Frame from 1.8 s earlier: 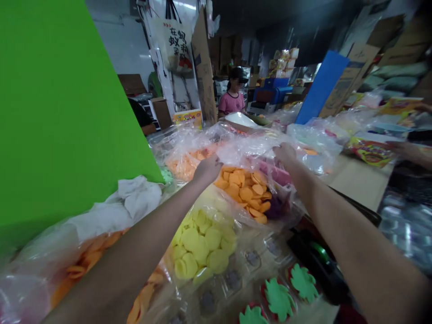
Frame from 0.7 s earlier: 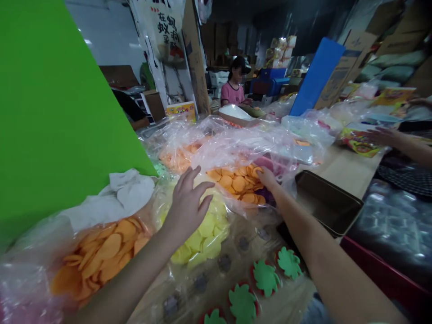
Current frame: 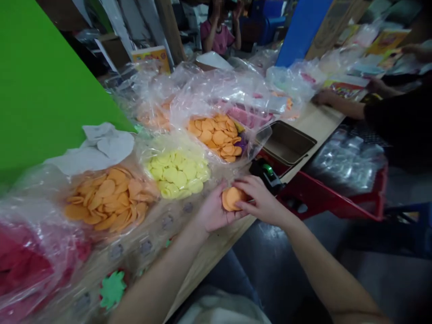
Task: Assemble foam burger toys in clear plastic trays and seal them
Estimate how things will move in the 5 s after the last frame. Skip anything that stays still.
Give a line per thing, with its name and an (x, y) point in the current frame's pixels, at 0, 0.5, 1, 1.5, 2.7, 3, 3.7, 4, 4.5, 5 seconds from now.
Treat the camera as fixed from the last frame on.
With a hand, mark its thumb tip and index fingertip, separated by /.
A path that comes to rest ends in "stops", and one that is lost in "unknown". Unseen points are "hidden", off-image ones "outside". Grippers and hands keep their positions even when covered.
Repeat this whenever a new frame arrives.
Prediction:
orange foam slice: (234, 196) (255, 187) stops
orange foam slice: hidden (228, 207) (232, 202) (234, 198) stops
left hand: (227, 181)/(245, 187) (232, 200)/(239, 199) (231, 202)/(237, 197) (224, 211)/(228, 201) (243, 228)/(240, 199) (228, 218)/(231, 202) (199, 123)/(202, 113) (188, 109)/(167, 83) (157, 114)/(158, 112) (158, 112)/(159, 111)
right hand: (238, 201)/(235, 184) (257, 188)/(258, 181) (243, 200)/(240, 194) (241, 210)/(234, 203) (249, 168)/(244, 158) (203, 135)/(205, 128) unknown

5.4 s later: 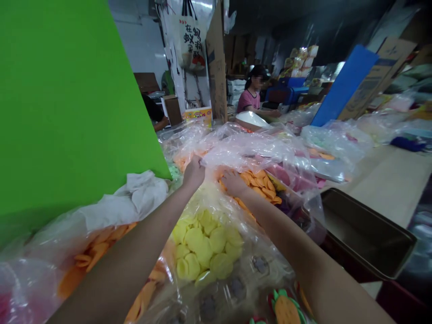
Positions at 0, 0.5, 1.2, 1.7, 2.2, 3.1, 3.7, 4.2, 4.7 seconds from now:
left hand: (202, 166)/(203, 163) (211, 175)/(204, 164) outside/(255, 316) outside outside outside outside outside outside
right hand: (225, 187)/(220, 181) (253, 188)/(255, 180) outside/(269, 323) outside outside outside outside outside outside

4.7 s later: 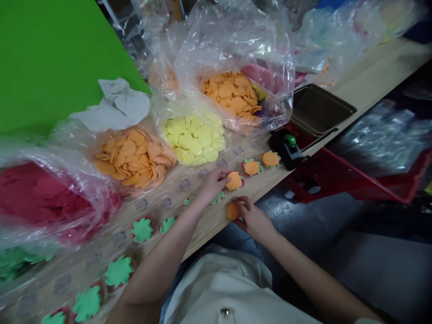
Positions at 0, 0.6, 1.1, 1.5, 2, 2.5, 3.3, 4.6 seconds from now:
orange foam slice: (234, 211) (239, 204) (228, 193) (212, 195) (201, 205) (209, 194) stops
orange foam slice: (252, 216) (248, 223) (242, 211) (234, 209) (233, 206) (238, 205) (192, 212) (190, 205)
left hand: (231, 180)/(233, 174) (236, 191)/(237, 172) (221, 193)/(223, 190) (205, 194)/(215, 194) (206, 205)/(209, 203) (209, 202)/(209, 190) (180, 222)/(185, 211) (200, 237)/(192, 213)
right hand: (237, 219)/(233, 202) (243, 208)/(237, 203) (233, 193)/(229, 190) (227, 194)/(224, 187) (234, 196)/(231, 193) (242, 201)/(240, 193) (197, 210)/(196, 201) (224, 197)/(226, 185)

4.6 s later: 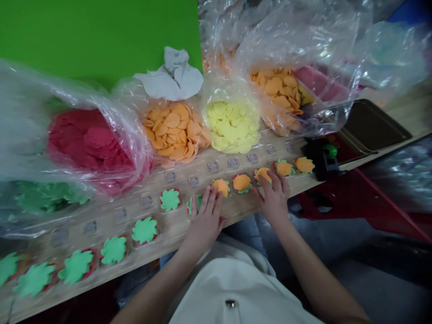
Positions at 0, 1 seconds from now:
left hand: (226, 218)/(223, 195) (233, 193)/(237, 185)
right hand: (255, 188)/(259, 177) (253, 182)/(244, 178)

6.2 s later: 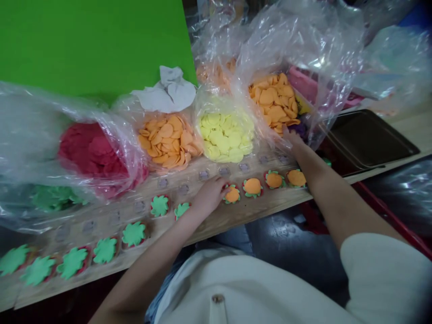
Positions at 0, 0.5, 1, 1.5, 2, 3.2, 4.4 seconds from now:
handful of orange foam slices: hidden hidden hidden (237, 163) (186, 198) (163, 215) (156, 254)
orange foam slice: hidden hidden hidden hidden hidden (186, 202) (182, 216)
left hand: (230, 192)/(232, 186) (223, 218)/(229, 201) (209, 205)/(216, 200) (210, 161)/(231, 160) (173, 196)/(190, 190) (158, 218)/(166, 208) (156, 269)/(163, 240)

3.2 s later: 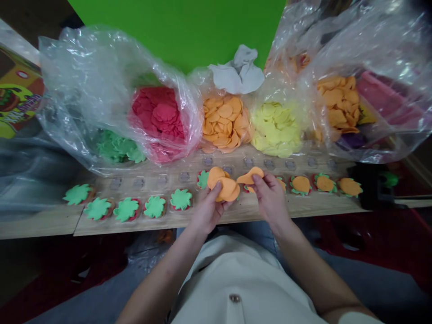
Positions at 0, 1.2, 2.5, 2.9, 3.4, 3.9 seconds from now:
handful of orange foam slices: (223, 184) (216, 217) (204, 186) (195, 189) (192, 193) (182, 212)
orange foam slice: (251, 176) (228, 193) (225, 196) stops
orange foam slice: hidden hidden hidden hidden (201, 197) (204, 181)
left hand: (221, 185)/(224, 179) (218, 229)/(222, 207) (212, 185)/(210, 170) (193, 190)/(198, 181) (181, 191)/(194, 184) (183, 212)/(186, 201)
right hand: (254, 178)/(252, 175) (230, 192)/(228, 188) (236, 187)/(227, 178) (207, 196)/(206, 179) (207, 207)/(206, 197) (204, 182)/(203, 178)

